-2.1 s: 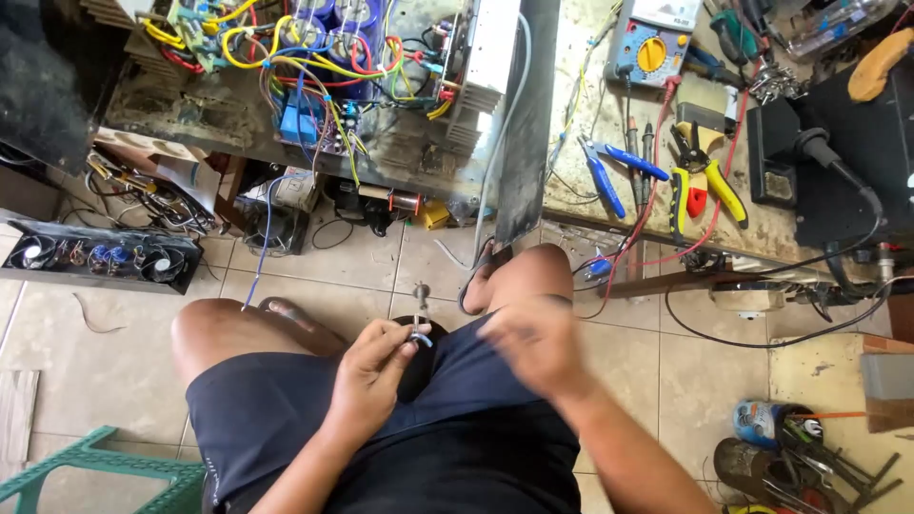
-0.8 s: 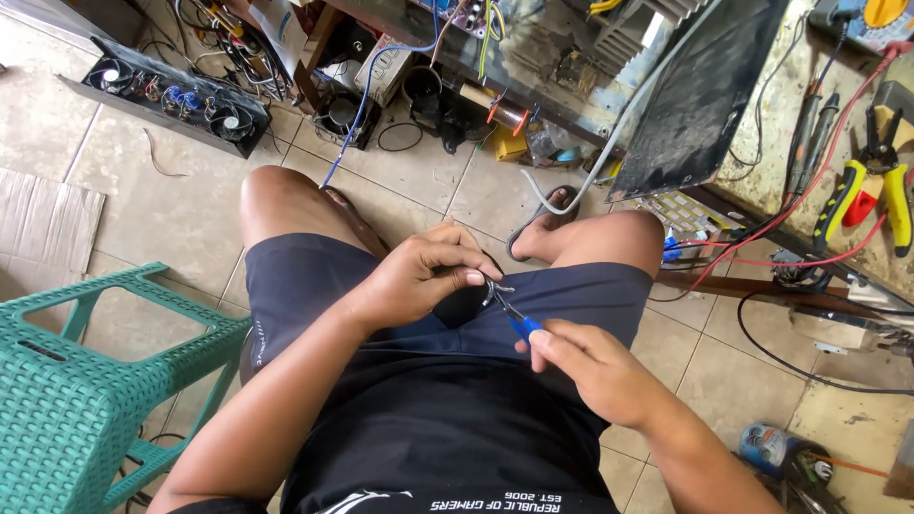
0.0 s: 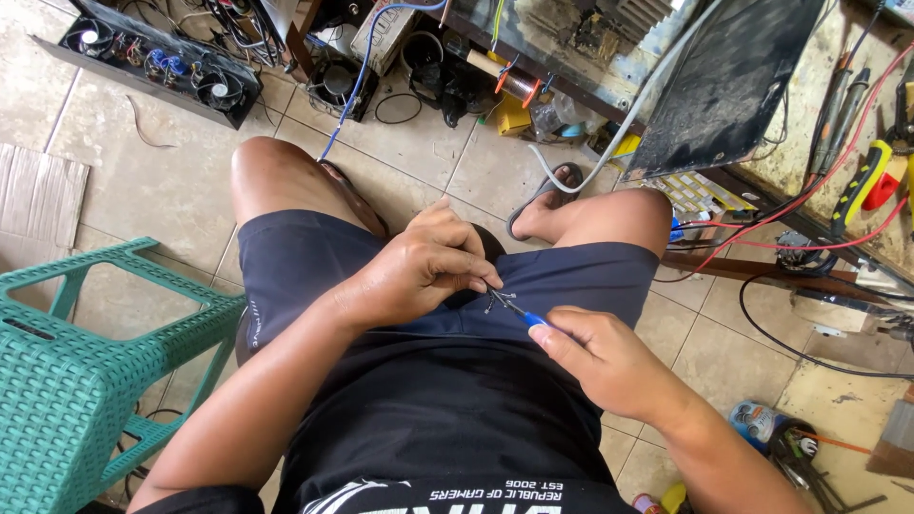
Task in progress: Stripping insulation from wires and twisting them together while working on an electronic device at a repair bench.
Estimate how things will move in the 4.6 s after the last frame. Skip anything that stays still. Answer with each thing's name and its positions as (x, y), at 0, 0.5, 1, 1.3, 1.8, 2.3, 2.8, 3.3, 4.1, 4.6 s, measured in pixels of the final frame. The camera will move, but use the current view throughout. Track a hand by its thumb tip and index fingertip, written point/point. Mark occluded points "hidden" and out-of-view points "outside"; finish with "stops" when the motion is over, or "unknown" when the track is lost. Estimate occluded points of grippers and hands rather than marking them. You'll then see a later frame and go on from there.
blue-handled wire cutters: (531, 320) (535, 326) (530, 316) (525, 318) (530, 330) (531, 337) (544, 332) (539, 330) (533, 332) (534, 340)
short grey multi-wire cable with connector: (493, 293) (487, 287) (483, 282) (489, 294) (490, 301) (491, 307) (493, 294) (494, 295) (497, 307) (497, 312)
left hand: (492, 289)/(496, 281) (485, 287)/(506, 259) (479, 280)/(488, 275) (490, 292)/(491, 285) (491, 295)/(500, 294) (489, 294)/(500, 299) (489, 286)/(497, 284) (488, 283)/(499, 285) (499, 300)/(506, 297) (499, 305)/(506, 303)
right hand: (541, 328)/(565, 360) (543, 332)/(591, 357) (538, 327)/(544, 357) (545, 334)/(544, 361) (538, 336)/(583, 363) (544, 348)/(547, 373) (552, 338)/(565, 375) (549, 337)/(551, 370) (542, 338)/(590, 364) (547, 349)/(593, 376)

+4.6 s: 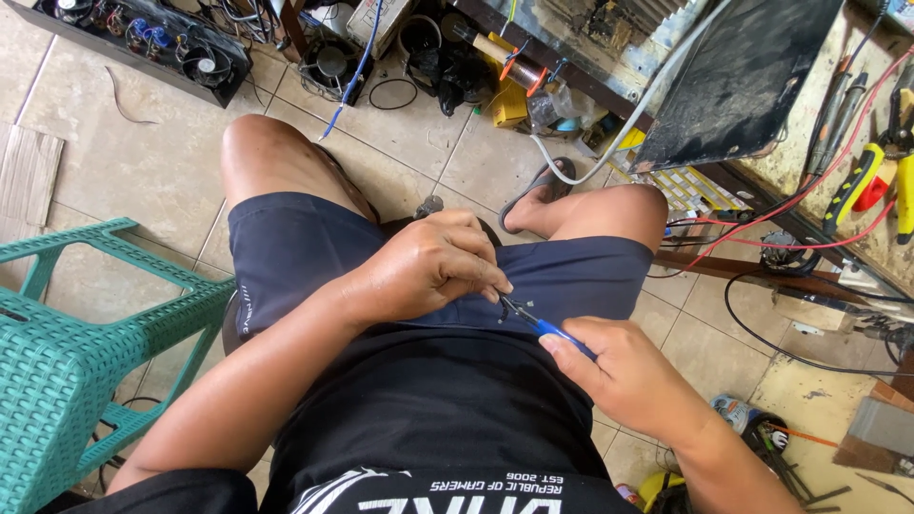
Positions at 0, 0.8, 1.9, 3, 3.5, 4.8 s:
blue-handled wire cutters: (541, 327) (887, 144) (895, 133) stops
short grey multi-wire cable with connector: (501, 298) (507, 210) (509, 248) (497, 253) (503, 229) (503, 226)
left hand: (504, 292)/(511, 290) (494, 210)/(503, 214) (519, 252)/(515, 241) (483, 222)/(488, 235) (490, 216)/(496, 214) (501, 223)/(515, 201)
right hand: (548, 338)/(593, 365) (836, 136)/(870, 134) (516, 260)/(505, 265) (512, 266)/(500, 279) (504, 241)/(496, 269) (516, 242)/(509, 262)

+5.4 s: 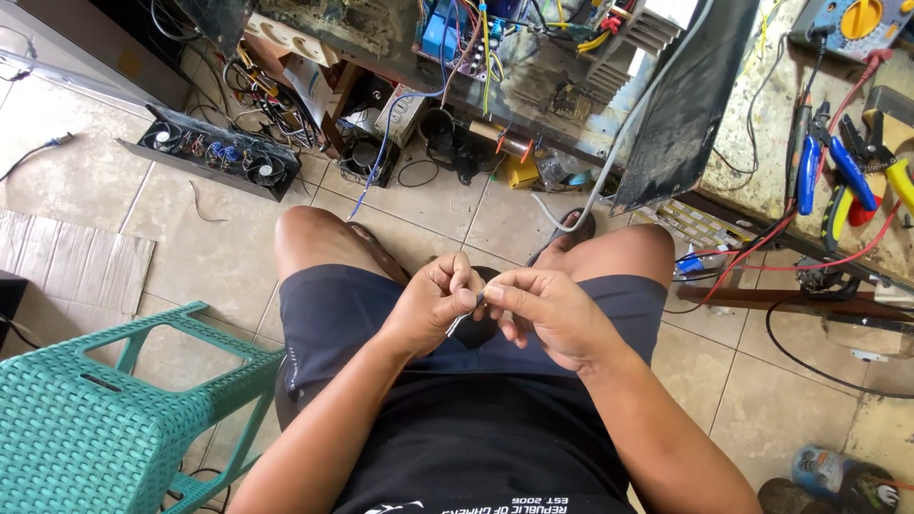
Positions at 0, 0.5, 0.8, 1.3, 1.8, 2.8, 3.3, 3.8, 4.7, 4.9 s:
short grey multi-wire cable with connector: (473, 304) (479, 308) (493, 276) (506, 261) (498, 278) (491, 280) (476, 262) (467, 240) (467, 259) (463, 260)
left hand: (481, 296)/(458, 290) (496, 308)/(472, 289) (500, 282)/(493, 284) (493, 277)/(489, 279) (491, 272)/(490, 279) (471, 243)/(502, 239) (472, 252)/(477, 253) (460, 221)/(475, 232) (460, 231)/(473, 243) (455, 230)/(469, 243)
right hand: (486, 288)/(483, 298) (495, 292)/(490, 306) (506, 272)/(495, 273) (505, 278)/(497, 280) (508, 272)/(497, 275) (494, 291)/(497, 320) (474, 267)/(461, 285) (468, 244)/(462, 272) (468, 275)/(464, 290) (466, 277)/(462, 290)

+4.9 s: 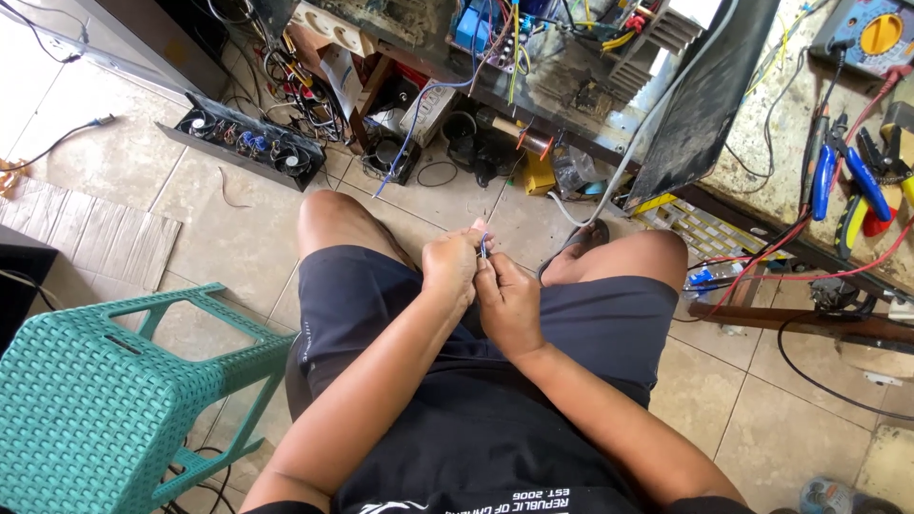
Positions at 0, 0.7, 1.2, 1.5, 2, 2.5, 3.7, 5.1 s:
blue-handled wire cutters: (840, 164) (840, 164) (893, 166) (712, 294) (539, 246) (543, 248) (538, 257) (548, 237)
short grey multi-wire cable with connector: (483, 248) (486, 230) (492, 222) (478, 222) (488, 227) (498, 243) (499, 246) (475, 225)
left hand: (476, 220)/(489, 233) (488, 242)/(477, 225) (488, 235)/(493, 216) (470, 226)/(485, 215) (481, 230)/(496, 220) (502, 250)/(497, 236) (499, 258)/(496, 242) (477, 234)/(477, 218)
right hand: (485, 263)/(480, 276) (760, 248)/(748, 250) (881, 176)/(886, 179) (712, 303)/(713, 306) (519, 265)/(554, 271) (532, 265)/(562, 261) (526, 267)/(555, 272) (538, 241)/(550, 277)

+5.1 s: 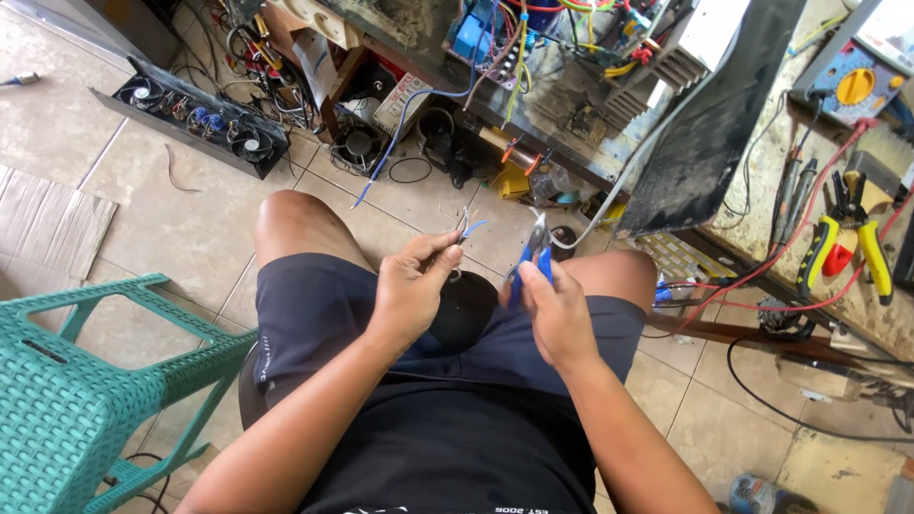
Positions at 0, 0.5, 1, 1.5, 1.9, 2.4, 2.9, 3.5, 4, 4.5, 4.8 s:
blue-handled wire cutters: (534, 257) (528, 216) (479, 219) (473, 228) (492, 254) (496, 219) (487, 211) (509, 204) (515, 232) (489, 257) (490, 257)
short grey multi-wire cable with connector: (460, 240) (462, 240) (443, 231) (432, 201) (445, 182) (458, 235) (457, 245) (463, 240) stops
left hand: (462, 250)/(462, 232) (459, 245)/(463, 234) (441, 221)/(433, 181) (456, 223)/(454, 201) (451, 191)/(455, 145) (449, 235)/(455, 219) (452, 254)/(459, 256) (443, 243)/(446, 244) (448, 233)/(443, 242) stops
right hand: (524, 261)/(535, 298) (478, 237)/(510, 256) (450, 235)/(468, 236) (462, 243)/(481, 248) (481, 270)/(499, 273) (478, 228)/(469, 226) (463, 233)/(465, 232) (479, 226)/(482, 227) (502, 244)/(507, 274) (472, 270)/(484, 283) (476, 268)/(485, 288)

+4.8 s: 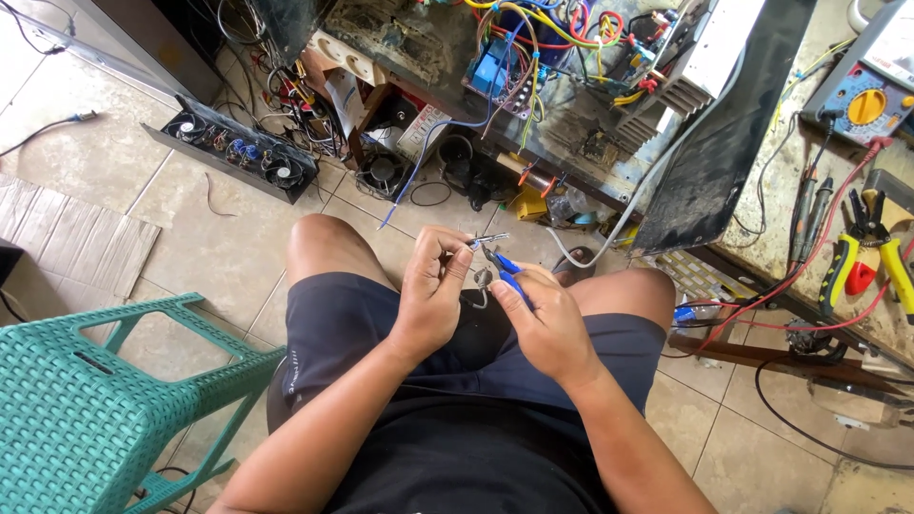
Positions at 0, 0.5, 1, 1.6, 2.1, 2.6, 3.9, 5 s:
blue-handled wire cutters: (507, 273) (512, 273) (497, 265) (506, 263) (510, 245) (522, 270) (541, 258) (484, 306)
short grey multi-wire cable with connector: (476, 254) (475, 256) (473, 252) (471, 241) (436, 229) (449, 238) (511, 249) (429, 286)
left hand: (467, 250)/(462, 259) (475, 255)/(468, 265) (464, 245)/(461, 253) (466, 244)/(460, 251) (444, 220)/(434, 204) (470, 246)/(465, 216) (508, 245)/(510, 239) (413, 250)/(428, 266)
right hand: (494, 283)/(503, 303) (498, 284)/(527, 308) (489, 267)/(504, 312) (491, 273)/(521, 289) (498, 233)/(506, 267) (514, 277)/(526, 275) (503, 269)/(521, 250) (470, 296)/(466, 313)

